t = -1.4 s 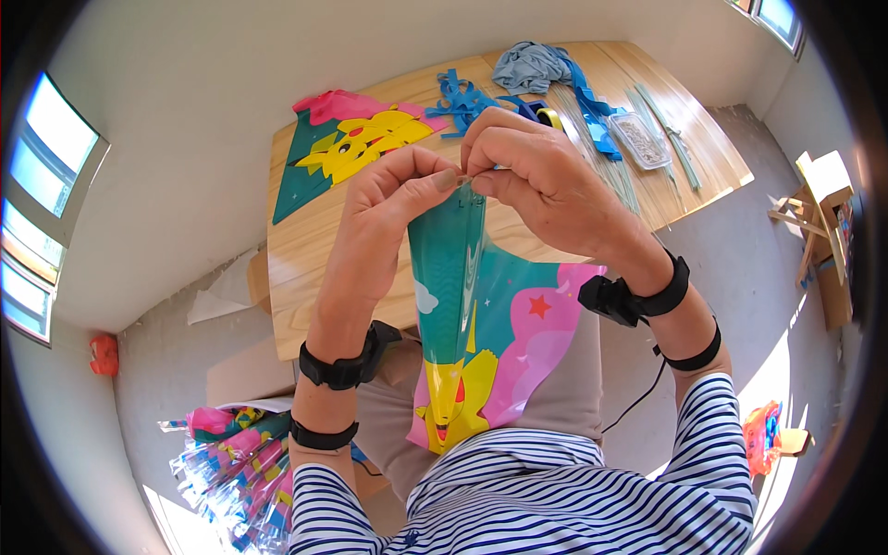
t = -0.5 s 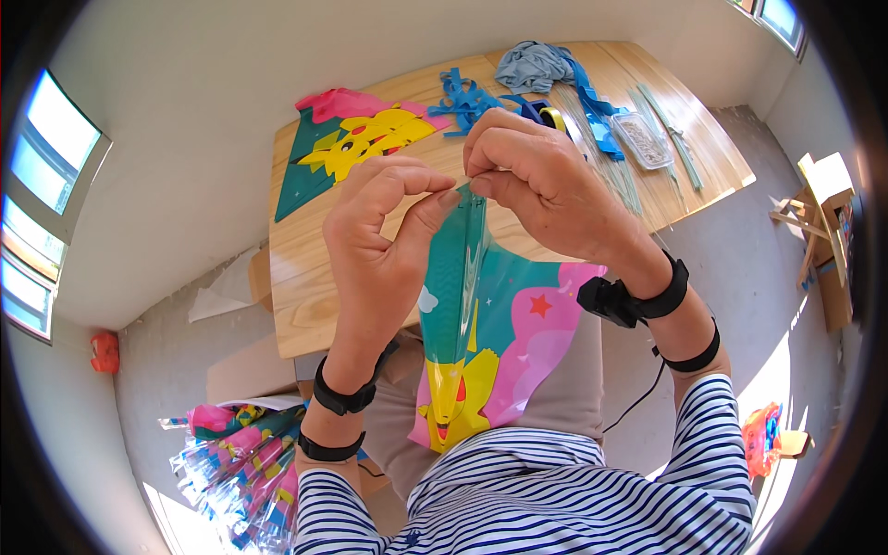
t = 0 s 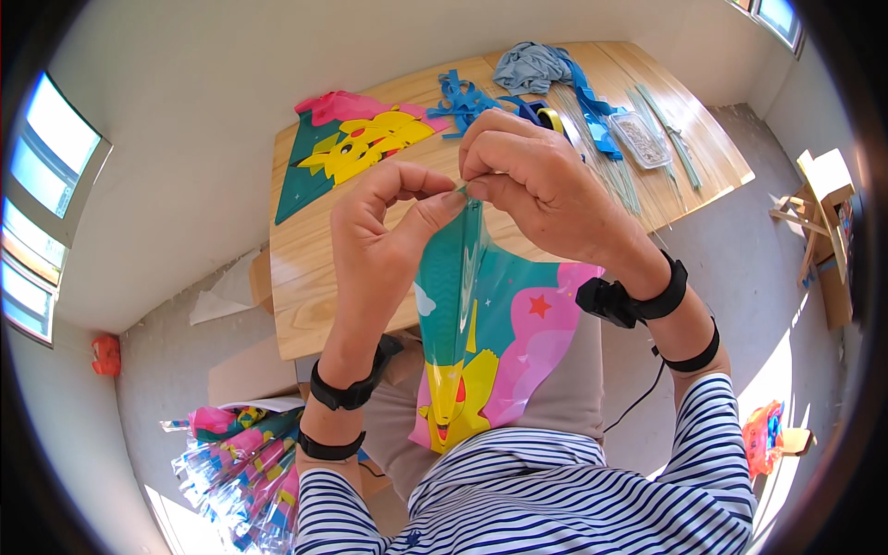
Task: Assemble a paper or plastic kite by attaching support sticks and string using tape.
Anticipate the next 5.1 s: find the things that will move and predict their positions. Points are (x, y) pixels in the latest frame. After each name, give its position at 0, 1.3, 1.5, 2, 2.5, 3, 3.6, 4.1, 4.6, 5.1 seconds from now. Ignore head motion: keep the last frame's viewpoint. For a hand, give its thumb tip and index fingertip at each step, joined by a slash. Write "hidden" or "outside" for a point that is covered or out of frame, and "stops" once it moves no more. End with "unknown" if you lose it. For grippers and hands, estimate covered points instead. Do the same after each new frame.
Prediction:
Pikachu-print plastic kite sheet: (486, 326) (481, 330) (481, 330) (476, 335) (473, 337) (469, 336) (461, 332) (465, 177) (467, 265) (423, 293)
left hand: (454, 196)/(446, 192) (430, 195)/(418, 173) (429, 197)/(416, 173) (424, 187)/(419, 153) (421, 209)/(410, 168) (420, 217)/(410, 172) (386, 189)/(389, 171) (283, 31)/(273, 15) (376, 299)/(354, 280) (388, 263)/(372, 245)
right hand: (475, 188)/(490, 183) (470, 167)/(468, 161) (461, 189)/(462, 182) (455, 188)/(459, 190) (445, 203)/(448, 203) (454, 218)/(458, 214) (483, 285)/(478, 267) (574, 142)/(587, 139) (389, 228)/(396, 225) (366, 224)/(388, 228)

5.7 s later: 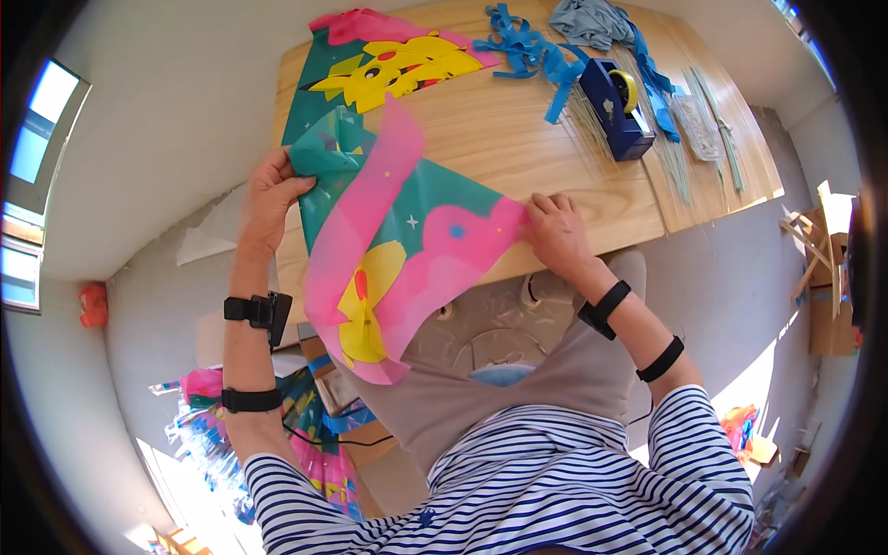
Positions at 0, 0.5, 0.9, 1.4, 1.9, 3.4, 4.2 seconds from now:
Pikachu-print plastic kite sheet: (388, 236) (373, 215) (410, 209) (388, 201) (378, 191) (409, 202) (413, 194)
thin white support stick: hidden hidden hidden (579, 133) (561, 170) (500, 191) (511, 180)
left hand: (311, 179)/(317, 150) (257, 141)/(261, 118) (357, 144)/(356, 113) (446, 245)/(427, 181) (429, 224)/(416, 163) (502, 197)/(498, 193) (506, 177)/(498, 175)
right hand: (524, 233)/(522, 204) (530, 278)/(536, 236) (512, 287)/(531, 250) (576, 179)/(584, 177) (591, 212)/(592, 213) (592, 260)/(596, 257) (552, 285)/(558, 250)

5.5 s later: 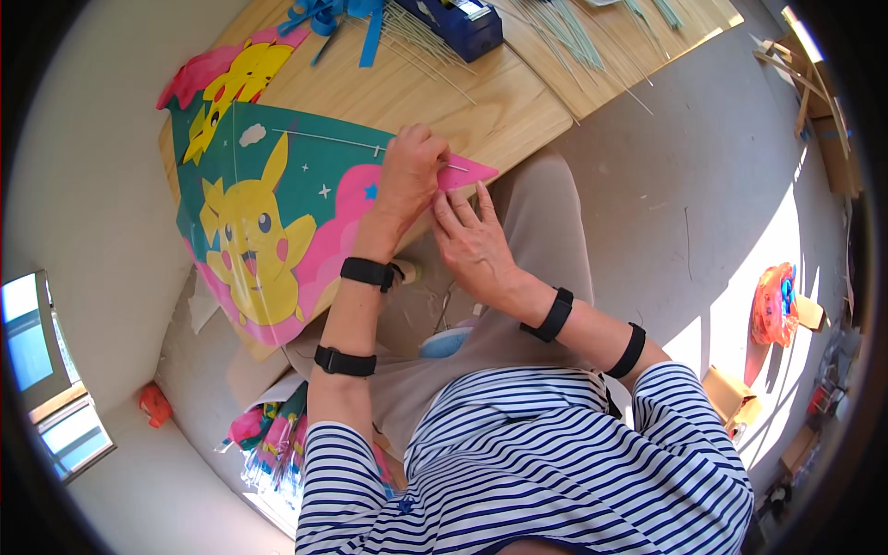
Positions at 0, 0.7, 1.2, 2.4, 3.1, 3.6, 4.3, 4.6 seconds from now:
left hand: (444, 162)/(444, 159) (446, 160)/(445, 156) (376, 154)/(373, 147) (354, 148)/(350, 142) (358, 138)/(357, 130) (346, 135)/(345, 128) stops
right hand: (450, 242)/(441, 209) (459, 213)/(458, 169) (463, 215)/(466, 170) (477, 208)/(472, 179) stops

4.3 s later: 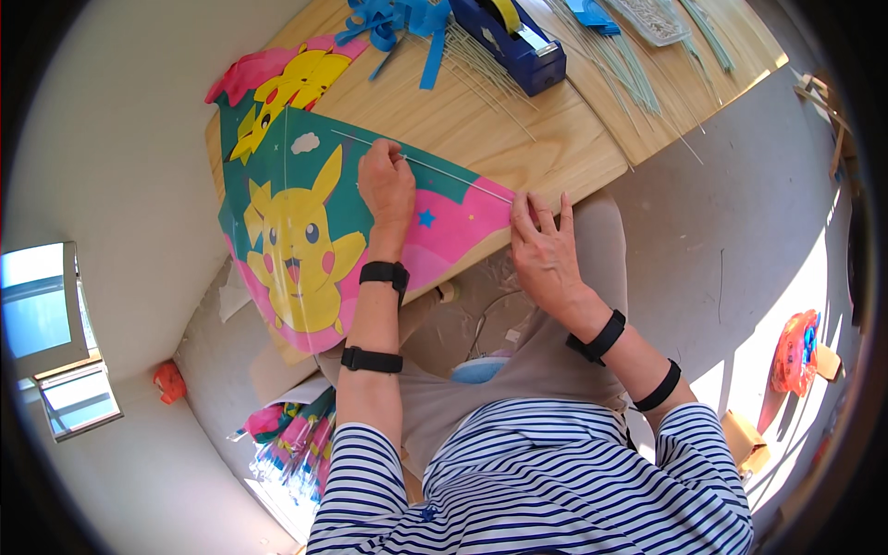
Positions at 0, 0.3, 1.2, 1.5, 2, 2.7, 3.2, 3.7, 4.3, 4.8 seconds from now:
thin white support stick: hidden hidden hidden hidden hidden hidden hidden hidden (501, 95) (533, 140)
left hand: (396, 157)/(395, 149) (398, 155)/(397, 147) (406, 159)/(402, 152) (441, 195)/(437, 177) (456, 200)/(451, 175) (457, 200)/(452, 175) (457, 198)/(453, 174) (457, 199)/(454, 174) (451, 212)/(441, 180) (460, 205)/(452, 180)
right hand: (525, 244)/(522, 215) (525, 244)/(522, 216) (525, 246)/(522, 216) (524, 244)/(520, 214) (523, 242)/(522, 210) (549, 224)/(548, 199) (532, 206)/(537, 204) (528, 204)/(535, 200) (536, 142)/(542, 140) (587, 202)/(593, 204)

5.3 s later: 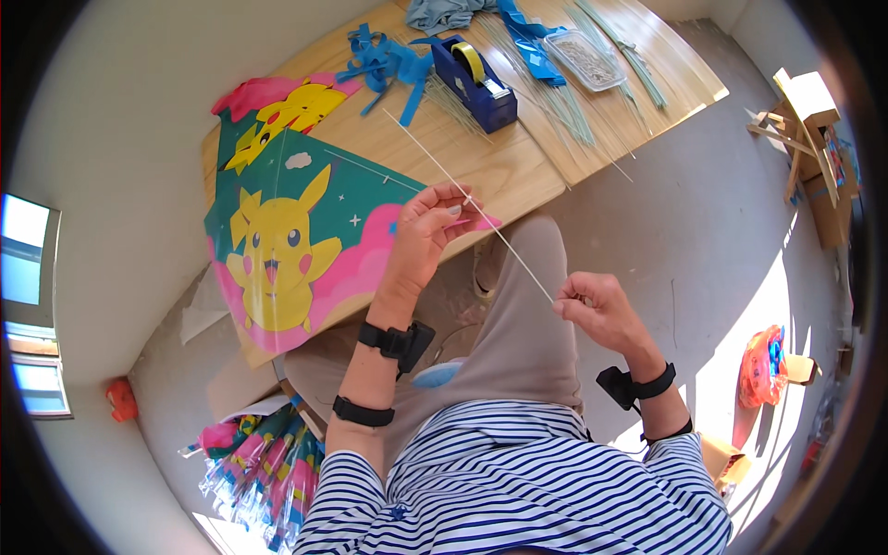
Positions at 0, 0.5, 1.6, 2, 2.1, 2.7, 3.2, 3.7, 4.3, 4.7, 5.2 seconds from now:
thin white support stick: (469, 200) (449, 217) (426, 268) (489, 217) (498, 191) (512, 128) (525, 204) (496, 127) (497, 126) (553, 224) (555, 220)
strip of clear tape: hidden hidden (497, 92) (505, 92) (508, 91) (530, 89) (578, 184) (570, 184) (589, 199) (580, 220) (572, 219)
left hand: (453, 211)/(465, 190) (441, 215)/(440, 217) (419, 268)/(421, 269) (480, 209)/(480, 208) (490, 188)/(489, 187) (500, 124)/(499, 122) (509, 187)/(510, 186) (493, 126)/(492, 123) (482, 115)/(483, 114) (537, 203)/(537, 205) (543, 207)/(541, 209)
right hand: (561, 304)/(566, 306) (550, 301)/(550, 299) (499, 84)/(513, 93) (508, 85)/(515, 95) (509, 90)/(517, 99) (552, 105)/(557, 113) (628, 263)/(629, 258) (622, 269)/(619, 265) (651, 313)/(652, 306) (624, 319)/(623, 312) (616, 323)/(617, 316)

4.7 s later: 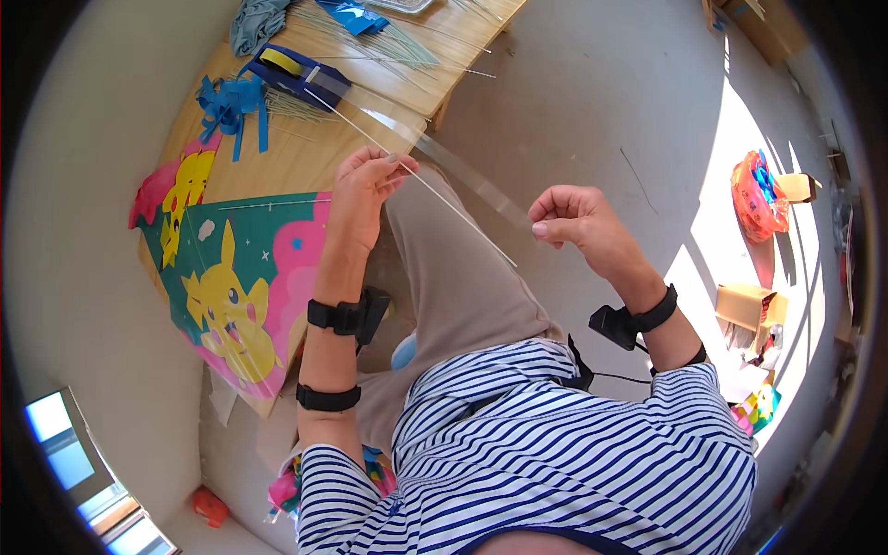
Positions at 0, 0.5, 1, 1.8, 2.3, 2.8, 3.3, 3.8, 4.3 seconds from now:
thin white support stick: (409, 171) (413, 164) (418, 162) (309, 123) (301, 118) (301, 118) (301, 118) hidden hidden
strip of clear tape: (437, 151) (429, 155) (425, 151) (430, 141) (423, 141) (427, 142) (432, 138) (446, 135) (387, 169)
left hand: (389, 158)/(389, 160) (400, 158)/(399, 160) (407, 156)/(405, 158) (303, 124)/(302, 125) (333, 86)/(336, 88) (332, 84)/(334, 87) (337, 79)/(337, 84) (353, 75)/(353, 77) (235, 143)/(228, 143)
right hand: (539, 228)/(537, 221) (532, 235)/(531, 228) (535, 235)/(534, 229) (548, 233)/(545, 224) (544, 228)/(542, 222) (541, 228)/(539, 224) (543, 220)/(543, 219) (557, 231)/(557, 230) (535, 235)/(534, 228)

